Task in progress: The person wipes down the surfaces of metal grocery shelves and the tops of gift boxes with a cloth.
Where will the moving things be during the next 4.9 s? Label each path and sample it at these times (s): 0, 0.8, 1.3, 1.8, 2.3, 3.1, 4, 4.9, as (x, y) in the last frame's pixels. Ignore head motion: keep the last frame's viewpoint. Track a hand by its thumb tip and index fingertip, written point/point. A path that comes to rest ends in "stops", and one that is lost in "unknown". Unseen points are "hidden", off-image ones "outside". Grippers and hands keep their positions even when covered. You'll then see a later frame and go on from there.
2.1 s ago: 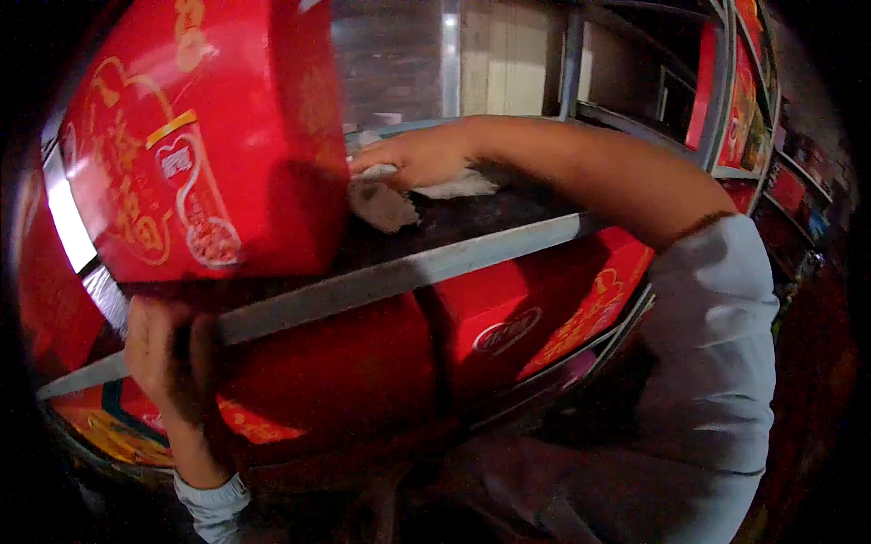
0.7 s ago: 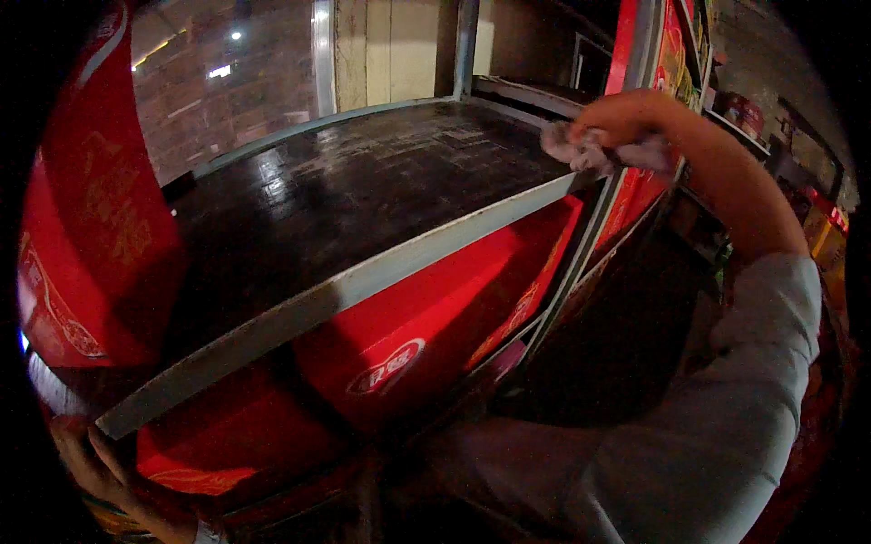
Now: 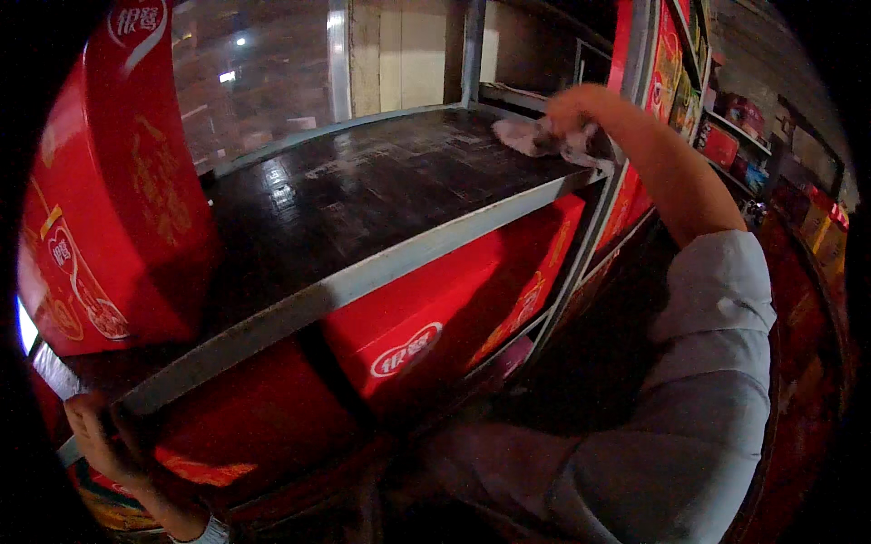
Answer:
grey-white cleaning cloth: (547, 139) (614, 114) (531, 151) (349, 251) (296, 235) (628, 149) (551, 320) hidden
red Yinlu porridge gift box: (116, 190) (116, 190) (116, 190) (116, 190) (116, 190) (116, 190) (74, 190) (91, 186)
left hand: (103, 401)/(95, 396) (107, 392)/(102, 389) (107, 380)/(99, 382) (118, 366)/(106, 375) (99, 345)/(101, 361) (88, 336)/(95, 358) unknown
right hand: (559, 136)/(561, 130) (642, 95)/(616, 89) (520, 145)/(528, 144) (344, 270)/(327, 233) (244, 250)/(208, 215) (640, 130)/(633, 114) (561, 310)/(557, 297) (515, 341)/(508, 342)

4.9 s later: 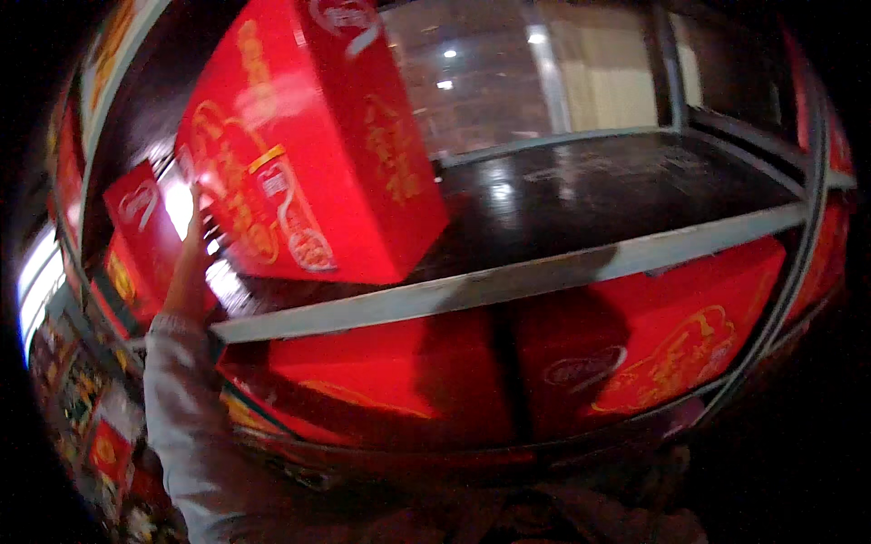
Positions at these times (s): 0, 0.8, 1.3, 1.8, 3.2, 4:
grey-white cleaning cloth: hidden (814, 256) (787, 210) (783, 211) (154, 387) (146, 293)
red Yinlu porridge gift box: (306, 150) (562, 76) (659, 48) (663, 53) (543, 10) (543, 10)
red Yinlu porridge gift box: (143, 234) (143, 234) (143, 234) (143, 234) (143, 234) (132, 252)
left hand: (195, 192)/(217, 205) (283, 132)/(280, 125) (396, 89)/(349, 82) (413, 92)/(357, 91) (144, 369)/(154, 354) (137, 281)/(134, 271)
right hand: (688, 401)/(681, 399) (813, 268)/(824, 241) (783, 237)/(808, 199) (779, 241)/(804, 203) (122, 285)/(155, 214) (143, 263)/(167, 197)

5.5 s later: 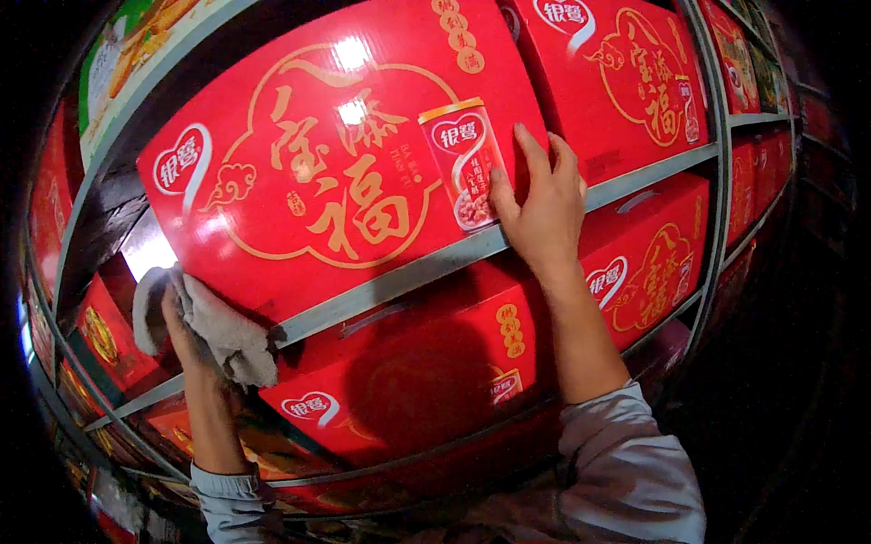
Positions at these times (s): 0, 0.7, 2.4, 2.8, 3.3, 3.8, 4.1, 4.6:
grey-white cleaning cloth: (211, 326) (192, 342) (168, 374) (160, 383) (171, 368) (141, 364) (147, 367) (148, 368)
red Yinlu porridge gift box: (347, 170) (359, 182) (280, 186) stops
red nut gift box with yellow handle: (109, 333) (109, 333) (130, 316) (133, 312) (152, 301) (150, 288) (153, 284) (163, 279)
left hand: (164, 290)/(178, 269) (160, 304)/(161, 283) (161, 372)/(148, 354) (154, 376)/(139, 355) (170, 366)/(168, 358) (115, 336)/(126, 332) (117, 343)/(129, 334) (119, 351)/(132, 338)
right hand: (498, 175)/(527, 130) (528, 197)/(566, 146) (146, 295)/(163, 255) (148, 291)/(164, 254) (179, 248)/(197, 205) (215, 317)/(215, 273) (231, 305)/(239, 260) (237, 309)/(236, 267)

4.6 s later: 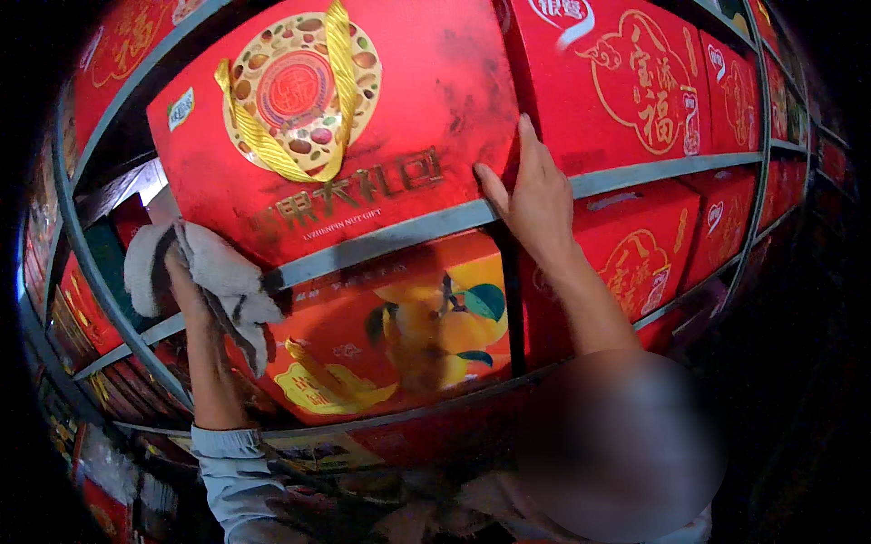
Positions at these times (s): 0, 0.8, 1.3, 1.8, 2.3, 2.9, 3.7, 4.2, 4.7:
grey-white cleaning cloth: (211, 279) (207, 286) (232, 249) (123, 369) (145, 344) (142, 368) (153, 374) (141, 371) (145, 355)
red nut gift box with yellow handle: (333, 122) (338, 140) (337, 102) stops
red ZIQI walnut pastry box: (142, 246) (142, 246) (142, 246) (142, 246) (142, 246) (141, 243) (141, 247) (158, 234) (175, 227)
left hand: (168, 246)/(188, 234) (171, 247)/(193, 239) (192, 230)/(210, 222) (111, 353)/(115, 339) (138, 338)/(138, 327) (149, 360)/(126, 331) (150, 353)/(143, 331) (135, 346)/(136, 336) (138, 337)/(136, 326)
right hand: (489, 169)/(528, 119) (494, 215)/(525, 155) (427, 217)/(435, 158) (147, 240)/(151, 205) (133, 228)/(149, 192) (133, 240)/(148, 201) (132, 237)/(150, 200) (161, 206)/(183, 172) (174, 182)/(197, 136)

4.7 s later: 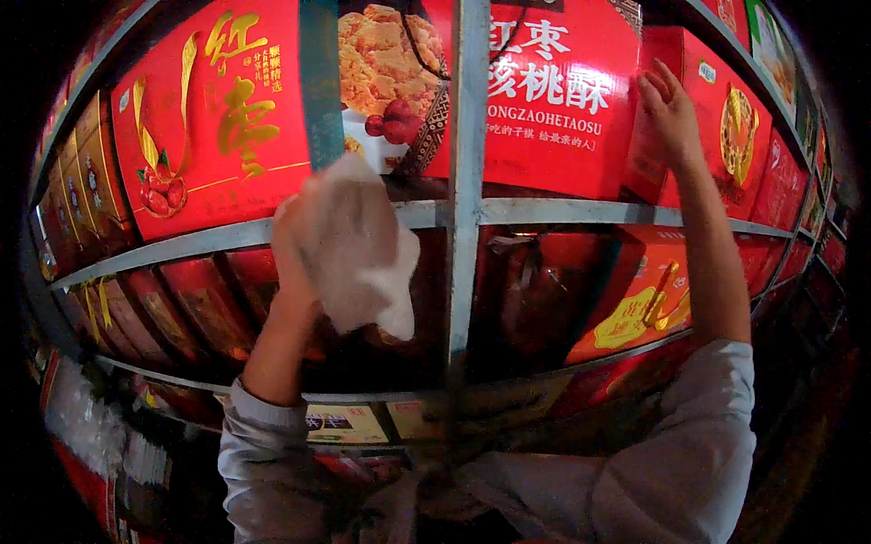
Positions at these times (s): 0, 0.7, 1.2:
grey-white cleaning cloth: (361, 248) (368, 158) (358, 166)
left hand: (363, 210)/(353, 188) (346, 97)/(368, 108) (340, 102)/(357, 117)
right hand: (634, 81)/(646, 66) (597, 88)/(619, 60) outside

